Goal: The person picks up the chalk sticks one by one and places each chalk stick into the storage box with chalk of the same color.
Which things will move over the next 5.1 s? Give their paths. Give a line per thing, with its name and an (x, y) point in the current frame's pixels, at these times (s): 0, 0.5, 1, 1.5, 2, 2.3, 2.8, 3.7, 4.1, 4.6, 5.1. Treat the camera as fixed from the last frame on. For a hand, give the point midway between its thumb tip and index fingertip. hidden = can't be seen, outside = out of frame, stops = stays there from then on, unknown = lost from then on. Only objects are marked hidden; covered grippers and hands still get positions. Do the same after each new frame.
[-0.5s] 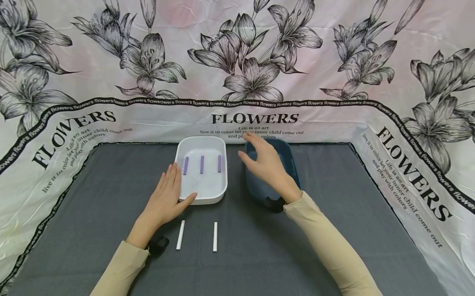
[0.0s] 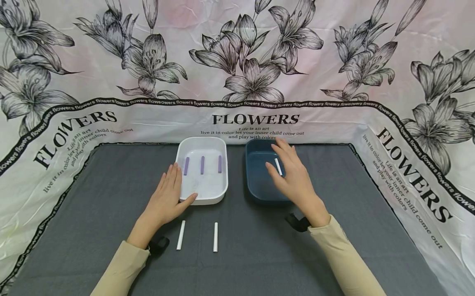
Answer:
left hand: (193, 180) (193, 181) (193, 181) (193, 181) (195, 180) (203, 183) (221, 206) (223, 235) (223, 234) (224, 234) (227, 231)
right hand: (273, 154) (291, 167) (292, 183) unknown

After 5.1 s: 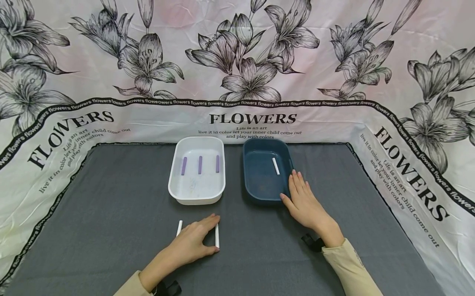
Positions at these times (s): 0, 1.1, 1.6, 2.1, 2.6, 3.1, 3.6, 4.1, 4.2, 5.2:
white chalk stick: (217, 234) (229, 231) (234, 224) (236, 212) (242, 202) (247, 190) (252, 174) (259, 160) (260, 159) (266, 151)
left hand: (224, 231) (235, 227) (239, 221) (241, 210) (247, 199) (253, 186) (258, 171) (264, 157) (266, 156) (273, 149)

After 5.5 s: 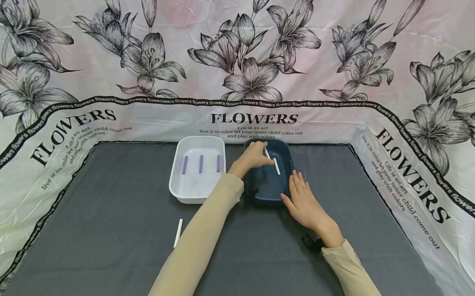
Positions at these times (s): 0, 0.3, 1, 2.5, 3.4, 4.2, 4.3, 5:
white chalk stick: (267, 153) (267, 155) hidden (269, 166) stops
left hand: (274, 151) (274, 154) (273, 165) (273, 169) (277, 157) (266, 155) (263, 156) (237, 179)

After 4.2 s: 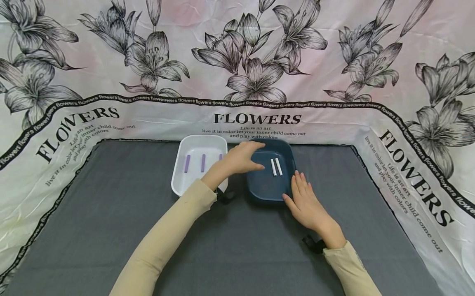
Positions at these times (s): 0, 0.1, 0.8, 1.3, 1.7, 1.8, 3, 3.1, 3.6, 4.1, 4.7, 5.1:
white chalk stick: (180, 234) (180, 234) (180, 234) (180, 234) (180, 234) (180, 234) (181, 232) (182, 232) (183, 230) (188, 227) (201, 225) (211, 223)
left hand: (269, 156) (266, 157) (240, 181) (214, 209) (197, 229) (193, 232) (187, 230) (187, 230) (189, 228) (194, 224) (206, 221) (216, 219)

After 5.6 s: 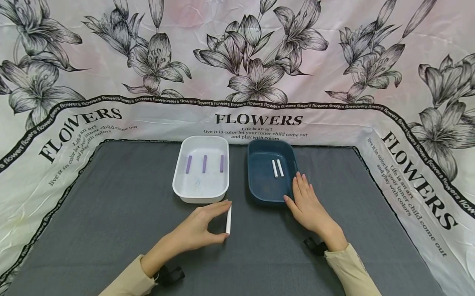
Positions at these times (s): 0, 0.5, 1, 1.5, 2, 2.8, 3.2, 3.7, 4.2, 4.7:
white chalk stick: (229, 220) (244, 206) (255, 188) (266, 174) (268, 162) (265, 160) (263, 165) hidden hidden hidden
left hand: (234, 217) (249, 204) (261, 188) (271, 173) (274, 161) (270, 158) (269, 164) (267, 172) stops

